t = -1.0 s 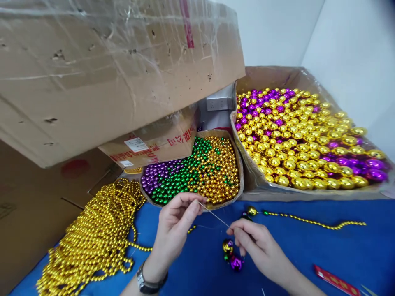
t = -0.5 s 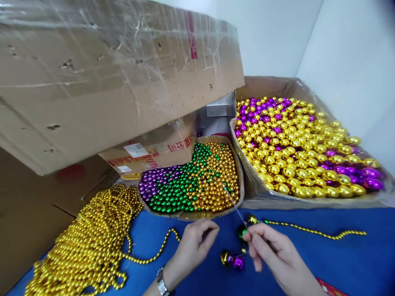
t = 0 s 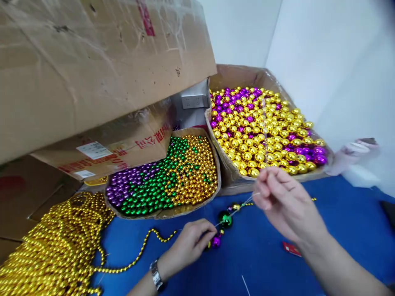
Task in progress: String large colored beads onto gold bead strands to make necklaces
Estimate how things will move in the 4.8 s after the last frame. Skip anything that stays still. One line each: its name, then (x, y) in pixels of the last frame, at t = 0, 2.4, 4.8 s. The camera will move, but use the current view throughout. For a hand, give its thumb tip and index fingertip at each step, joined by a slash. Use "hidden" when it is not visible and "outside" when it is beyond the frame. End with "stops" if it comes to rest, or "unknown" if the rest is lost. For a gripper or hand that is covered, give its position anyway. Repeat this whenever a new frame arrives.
long thin beading needle: (265, 140) outside (208, 220)
gold strand necklace with large colored beads: (243, 205) (250, 214) (250, 214)
extra-large green bead: hidden outside (221, 234)
left hand: (217, 232)/(220, 240) outside (187, 197)/(190, 192)
right hand: (266, 176)/(261, 178) outside (236, 252)/(232, 253)

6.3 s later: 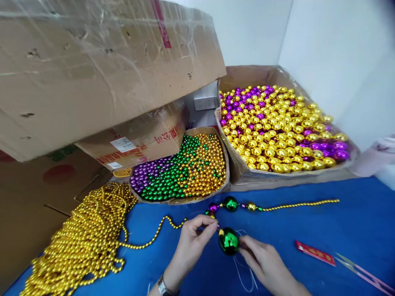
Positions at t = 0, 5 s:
extra-large green bead: (229, 241) (214, 220)
small gold bead: (221, 233) (227, 219)
left hand: (216, 224)/(218, 226) (179, 170)/(184, 171)

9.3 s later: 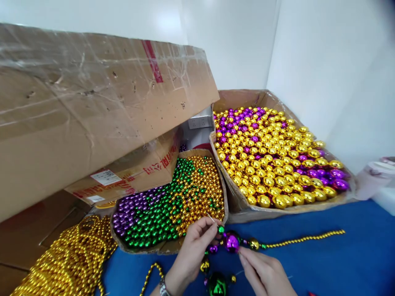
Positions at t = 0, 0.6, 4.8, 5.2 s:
long thin beading needle: (215, 223) (215, 222) hidden (186, 228)
large purple bead: (231, 242) (232, 241) hidden (216, 255)
small green bead: (221, 229) (221, 229) hidden (205, 245)
left hand: (217, 224)/(222, 228) (216, 223)/(221, 224) (156, 202)/(157, 202) (168, 216)/(173, 211)

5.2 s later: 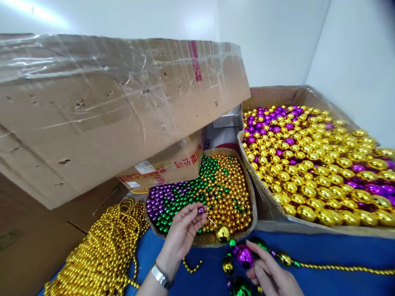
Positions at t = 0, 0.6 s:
long thin beading needle: (213, 223) (222, 234)
large purple bead: (244, 257) (253, 262)
small green bead: (232, 243) (239, 249)
large gold bead: (223, 234) (230, 241)
small purple bead: (201, 210) (219, 229)
left hand: (198, 208)/(202, 204) (220, 228)/(220, 221)
right hand: (256, 267)/(246, 246) (267, 276)/(255, 250)

